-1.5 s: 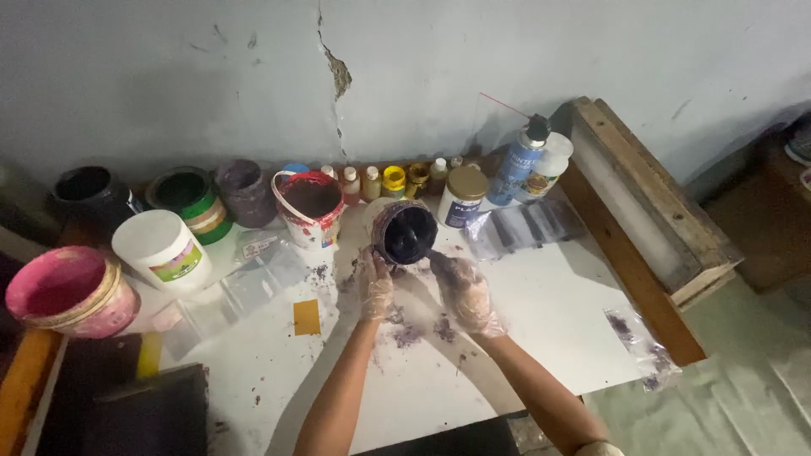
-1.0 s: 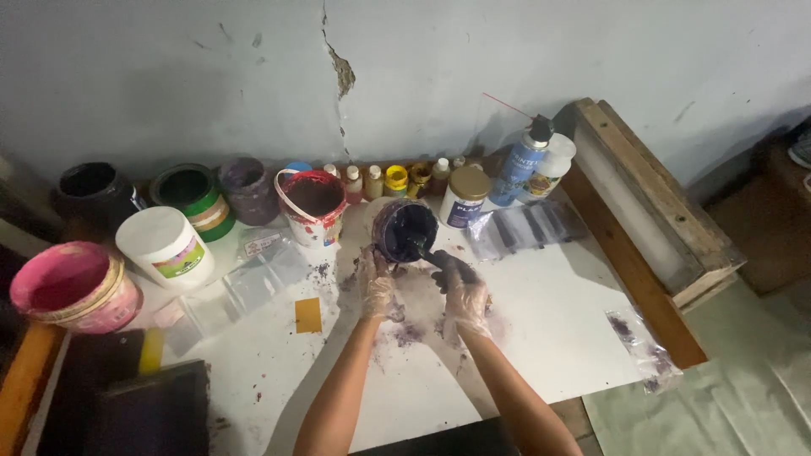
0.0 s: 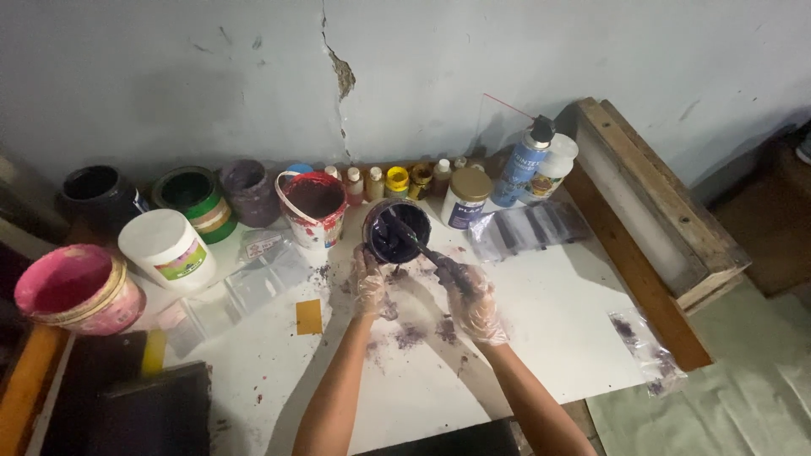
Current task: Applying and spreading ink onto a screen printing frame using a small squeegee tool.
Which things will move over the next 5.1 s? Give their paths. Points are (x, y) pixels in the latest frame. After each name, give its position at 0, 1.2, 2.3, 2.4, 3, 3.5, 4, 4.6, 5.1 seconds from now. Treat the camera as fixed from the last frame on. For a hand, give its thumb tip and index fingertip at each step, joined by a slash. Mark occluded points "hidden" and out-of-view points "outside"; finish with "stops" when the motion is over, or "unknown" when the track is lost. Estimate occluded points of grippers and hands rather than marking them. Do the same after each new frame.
right hand: (437, 269)/(441, 267) (436, 269)/(436, 262) (435, 263)/(436, 253) (436, 259)/(439, 250) (418, 265)/(420, 267) (427, 274)/(420, 271) (424, 270)/(418, 267) (435, 275)/(424, 271) (440, 272)/(437, 257)

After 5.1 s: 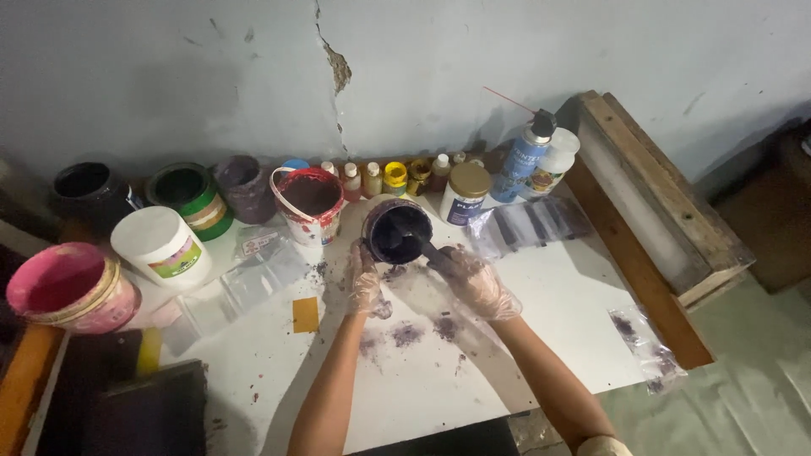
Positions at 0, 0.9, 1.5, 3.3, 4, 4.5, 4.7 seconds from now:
dark purple ink tub: (397, 232) (391, 220) (374, 214) (377, 203) stops
ink-stained spatula: (427, 248) (423, 241) (414, 213) (408, 187) (408, 195) stops
left hand: (363, 268)/(360, 254) (384, 255)/(368, 239) (357, 229)/(355, 229) (357, 244)/(366, 250) (363, 295)/(372, 300) (358, 312)/(360, 315) (354, 319)/(351, 324)
right hand: (439, 269)/(436, 255) (451, 248)/(446, 247) (442, 219)/(437, 212) (426, 165)/(438, 155) (463, 239)/(449, 238) (448, 298)/(462, 290) (457, 267)/(463, 298)

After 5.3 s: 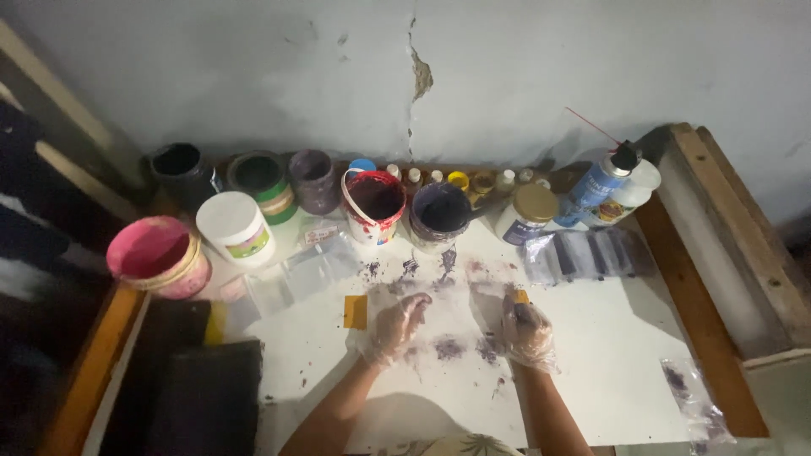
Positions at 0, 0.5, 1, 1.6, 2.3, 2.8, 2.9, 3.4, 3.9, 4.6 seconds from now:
left hand: (422, 305)/(424, 298) (368, 286)/(364, 290) (355, 267)/(350, 267) (353, 267)/(351, 267) (335, 262)/(333, 264) (334, 258)/(336, 261) (337, 259)/(337, 260) (343, 265)/(339, 264) (340, 263)/(333, 267) (336, 264)/(331, 265)
right hand: (505, 306)/(505, 315) (505, 311)/(509, 317) (499, 320)/(506, 304) (497, 316)/(503, 308) (389, 278)/(393, 279) (351, 259)/(351, 241) (353, 259)/(350, 245) (350, 256)/(348, 248) (350, 264)/(351, 257) (357, 273)/(351, 263)

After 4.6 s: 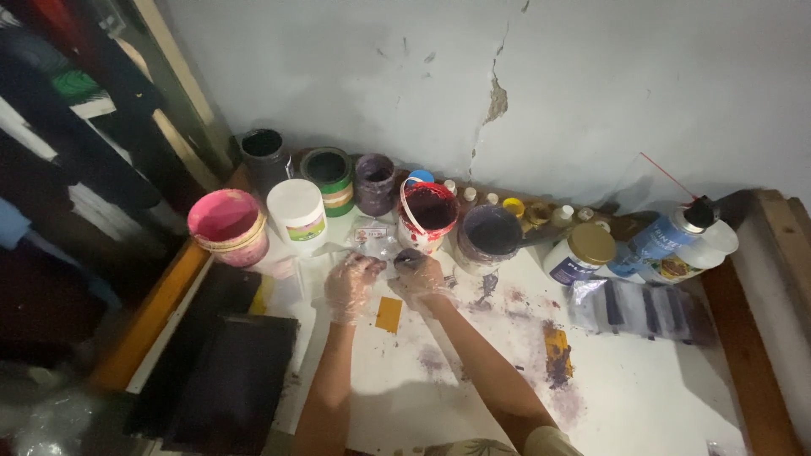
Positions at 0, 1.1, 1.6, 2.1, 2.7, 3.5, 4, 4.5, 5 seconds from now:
clear plastic sheet: (329, 274) (327, 274) (340, 274) (331, 275) (354, 270) (401, 295) (427, 316) (451, 331) (459, 335)
left hand: (381, 262)/(376, 262) (375, 256)/(370, 256) (320, 249)/(315, 249) (375, 253)/(367, 256) (325, 260)/(323, 264) (298, 269)/(299, 280) (314, 250)/(297, 261) (387, 315)/(376, 318) (401, 322)/(391, 320)
right hand: (400, 275)/(396, 264) (397, 275)/(402, 277) (399, 277)/(402, 278) (379, 242)/(383, 251) (395, 253)/(399, 251) (476, 297)/(479, 299) (516, 320)/(520, 332) (519, 330)/(525, 329) (534, 339)/(538, 342)

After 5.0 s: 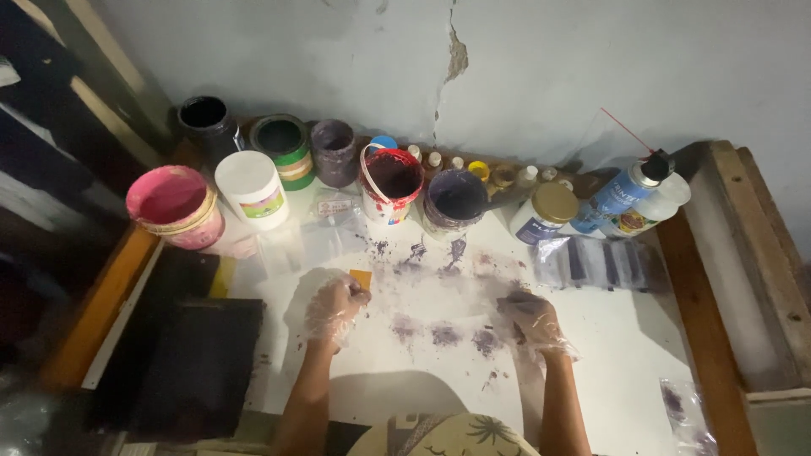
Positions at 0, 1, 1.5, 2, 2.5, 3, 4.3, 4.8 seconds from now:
clear plastic sheet: (427, 300) (437, 298) (443, 298) stops
left hand: (367, 292)/(358, 291) (375, 295)/(373, 277) (366, 288)/(369, 273) (375, 297)/(370, 274) (373, 292)/(369, 284) (367, 285)/(371, 271) (367, 267)/(376, 256) (366, 272)/(372, 256)
right hand: (500, 298)/(504, 301) (506, 304)/(513, 307) (522, 301)/(523, 321) (507, 306)/(519, 290) (518, 309)/(525, 283) (512, 323)/(519, 303) (540, 296)/(543, 285) (541, 296)/(538, 285)

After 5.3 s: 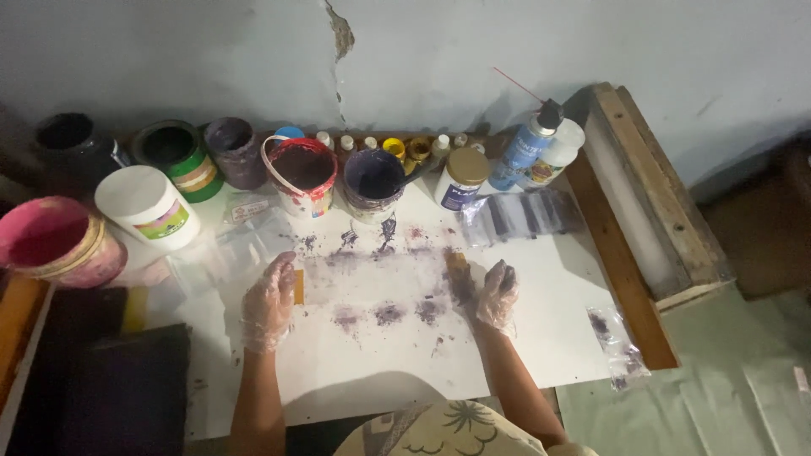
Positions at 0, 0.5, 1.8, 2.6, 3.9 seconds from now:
small screen printing frame: (124, 394) (124, 394) (118, 418) (165, 358) (421, 275)
left hand: (290, 273)/(292, 258) (292, 266)/(290, 278) (58, 429)/(24, 445) (102, 384)/(94, 388) (381, 272)/(374, 284)
right hand: (492, 280)/(501, 266) (490, 273)/(487, 295) (207, 394)/(203, 388) (213, 359)/(215, 343) (453, 282)/(457, 273)

